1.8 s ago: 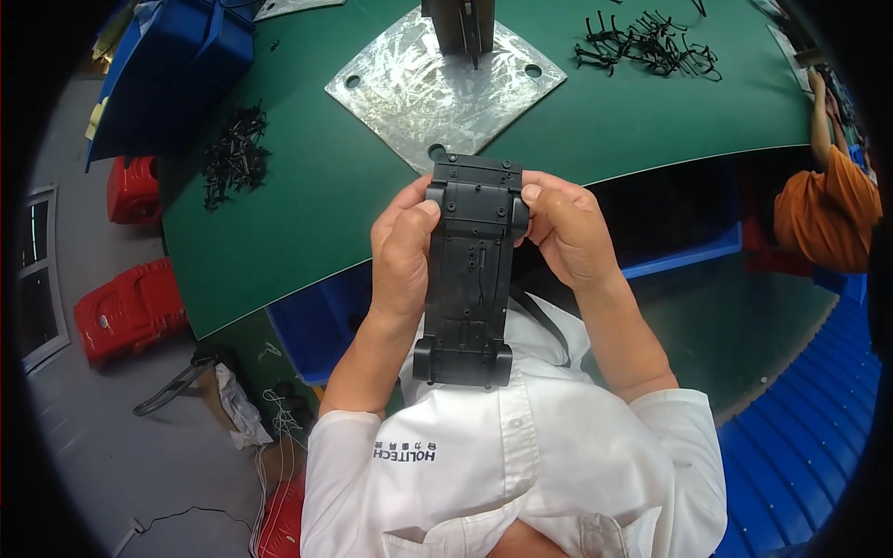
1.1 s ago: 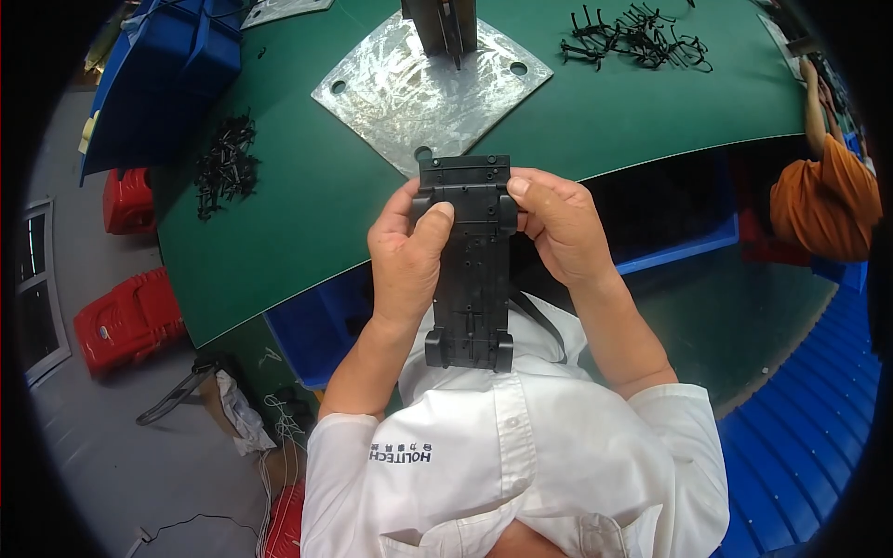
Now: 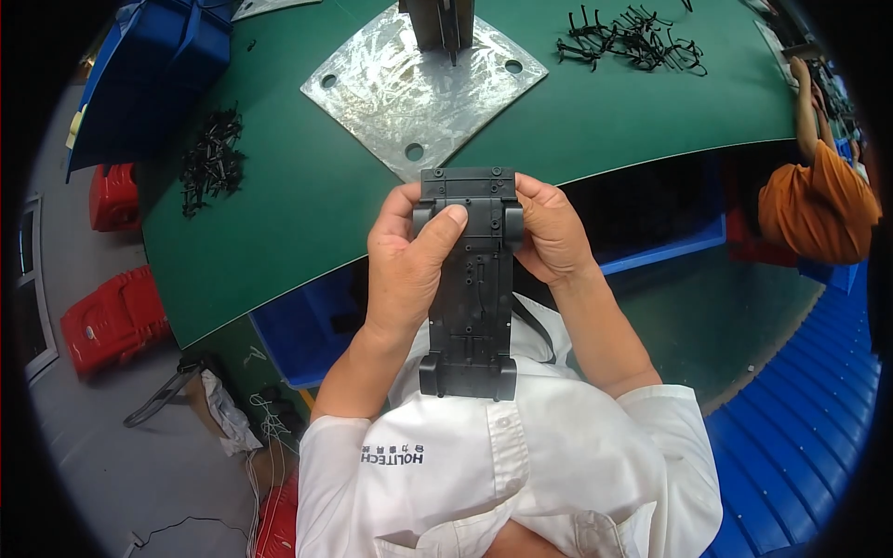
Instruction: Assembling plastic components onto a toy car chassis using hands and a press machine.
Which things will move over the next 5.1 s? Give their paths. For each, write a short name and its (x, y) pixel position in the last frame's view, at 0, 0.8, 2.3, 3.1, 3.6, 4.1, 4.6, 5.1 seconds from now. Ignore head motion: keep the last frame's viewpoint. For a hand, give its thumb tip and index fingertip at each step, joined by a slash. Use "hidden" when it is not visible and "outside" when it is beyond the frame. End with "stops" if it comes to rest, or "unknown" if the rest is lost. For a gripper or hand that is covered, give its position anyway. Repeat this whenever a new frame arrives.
black toy car chassis with fenders: (470, 283) (472, 283) (474, 252) (475, 247) (480, 243) (480, 226) (475, 190) (473, 175)
left hand: (459, 208)/(448, 188) (458, 210)/(447, 190) (454, 183)/(445, 163) (425, 157)/(449, 156) (425, 160)/(447, 152) (427, 135)/(450, 136) (421, 90)/(454, 100) (427, 72)/(456, 86)
right hand: (504, 183)/(479, 180) (500, 188)/(483, 184) (513, 174)/(484, 160) (516, 152)/(491, 155) (517, 152)/(490, 149) (514, 125)/(492, 130) (523, 96)/(505, 103) (527, 86)/(507, 88)

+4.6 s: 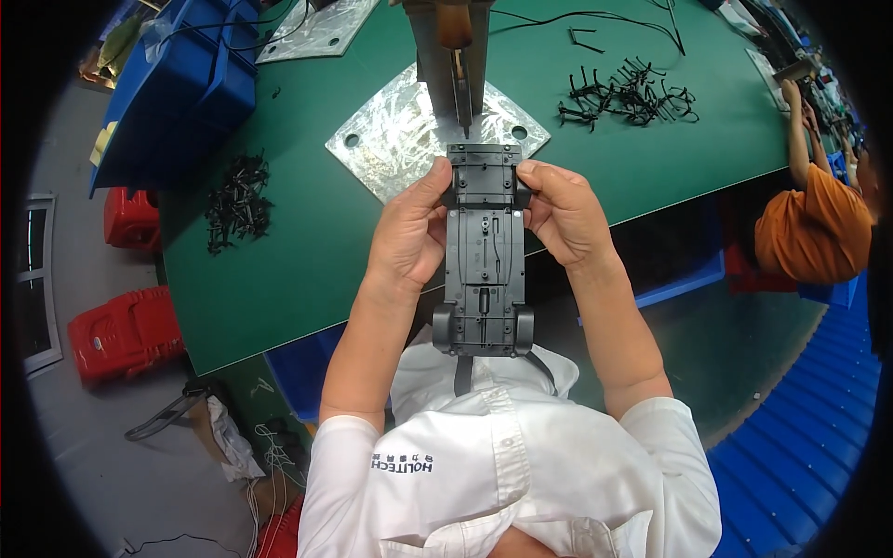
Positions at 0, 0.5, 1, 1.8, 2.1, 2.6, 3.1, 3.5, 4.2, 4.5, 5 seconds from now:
black toy car chassis with fenders: (484, 251) (483, 237) stops
left hand: (438, 160)/(467, 167) (443, 142)/(469, 153) stops
right hand: (528, 164)/(511, 170) (531, 154)/(514, 156) stops

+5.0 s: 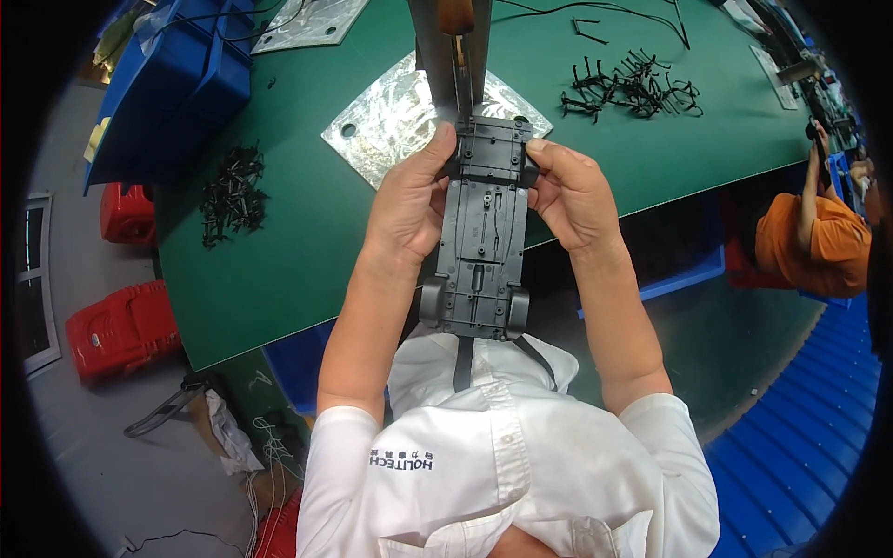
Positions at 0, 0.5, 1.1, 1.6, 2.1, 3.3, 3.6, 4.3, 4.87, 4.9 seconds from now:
black toy car chassis with fenders: (483, 227) (476, 230) (462, 221) stops
left hand: (444, 126)/(472, 142) (431, 140)/(454, 144) (407, 136)/(432, 138) stops
right hand: (539, 143)/(521, 145) (520, 144)/(503, 147) (499, 133)/(481, 137) (493, 134)/(479, 137) stops

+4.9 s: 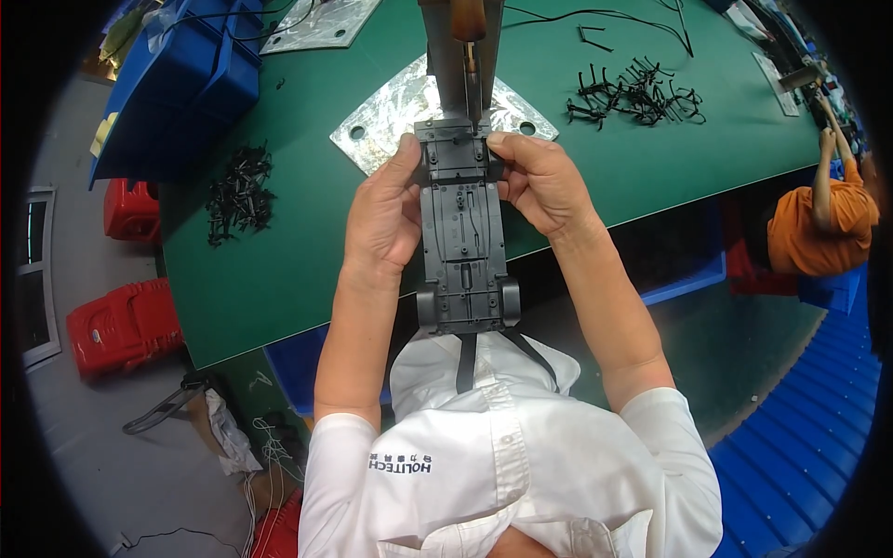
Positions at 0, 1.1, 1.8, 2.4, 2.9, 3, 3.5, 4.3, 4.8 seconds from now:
black toy car chassis with fenders: (462, 226) (462, 226) (461, 228) (460, 227) (463, 232) (464, 233) (465, 232) (464, 306) (452, 341)
left hand: (409, 139)/(436, 144) (410, 135)/(435, 143) (409, 136)/(434, 144) (408, 139)/(433, 144) (410, 147)/(436, 151) (411, 148)/(436, 151) (412, 151)/(436, 155) (414, 240)/(428, 221) (395, 281)/(412, 259)
right hand: (498, 137)/(482, 142) (500, 138)/(481, 143) (496, 138)/(483, 143) (494, 137)/(481, 142) (500, 146)/(485, 150) (500, 147)/(484, 151) (500, 150)/(482, 152) (501, 231)/(478, 219) (481, 264)/(459, 255)

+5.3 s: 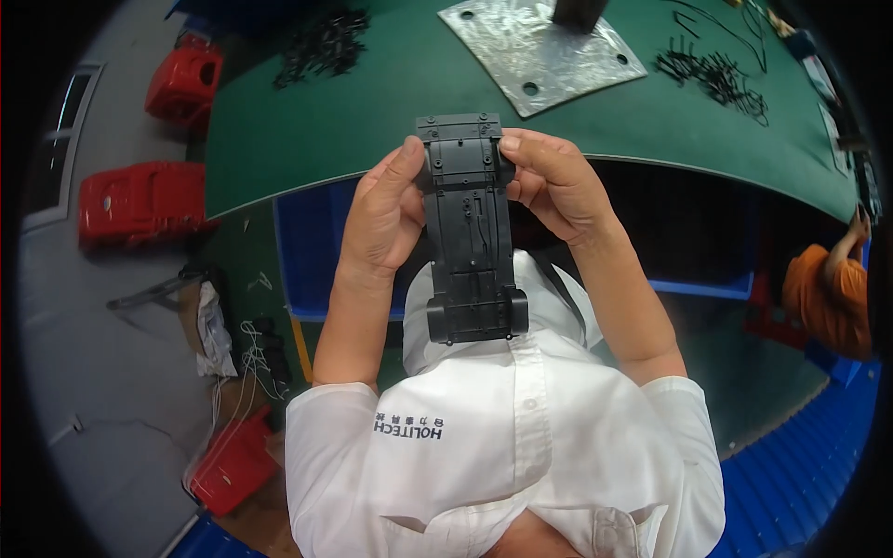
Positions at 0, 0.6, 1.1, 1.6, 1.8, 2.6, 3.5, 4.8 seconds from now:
black toy car chassis with fenders: (469, 229) (367, 260) (352, 260) (335, 296) (342, 288) hidden hidden hidden
left hand: (407, 140)/(445, 138) (328, 238)/(343, 227) (319, 245)/(328, 236) (317, 289)/(319, 276) (330, 282)/(331, 279) (392, 247)/(399, 239) (315, 59)/(301, 56) (281, 67)/(272, 63)
right hand: (511, 140)/(485, 145) (382, 190)/(379, 202) (384, 253)/(383, 258) (395, 262)/(394, 270) (439, 243)/(435, 251) (533, 226)/(525, 234) (644, 259)/(652, 256) (696, 297)/(698, 289)

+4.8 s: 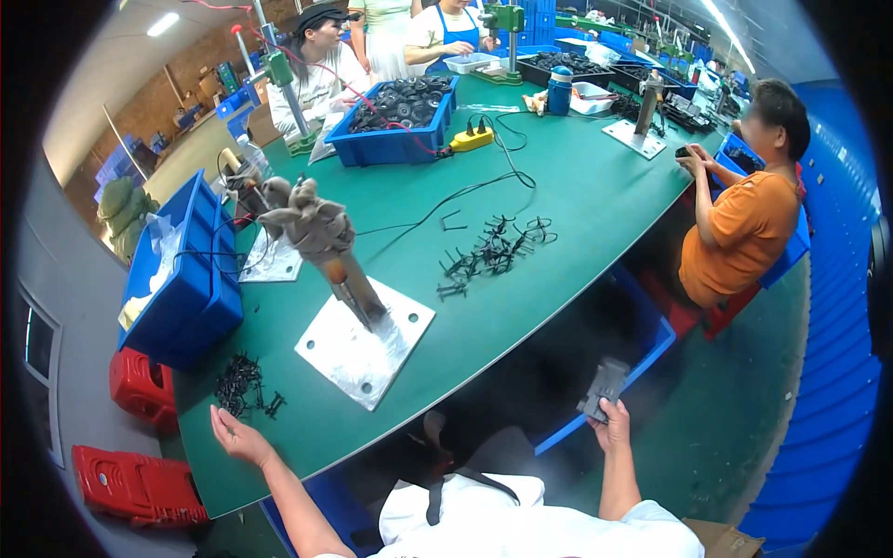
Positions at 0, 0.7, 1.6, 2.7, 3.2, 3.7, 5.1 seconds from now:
bare black toy car chassis plate: (604, 389) (360, 446) (332, 434) (349, 444) (358, 450) stops
small black plastic axle bracket: hidden hidden hidden (277, 448) (288, 457) (289, 458) (296, 452)
left hand: (221, 414)/(214, 410) (215, 444)/(210, 439) (221, 425)/(216, 422) (271, 454)/(261, 444) (279, 456)/(271, 444) (279, 458)/(274, 442) (294, 449)/(283, 441)
right hand: (602, 402)/(602, 394) (396, 461)/(399, 448) (362, 447)/(367, 436) (384, 460)/(387, 447) (392, 464)/(394, 451) stops

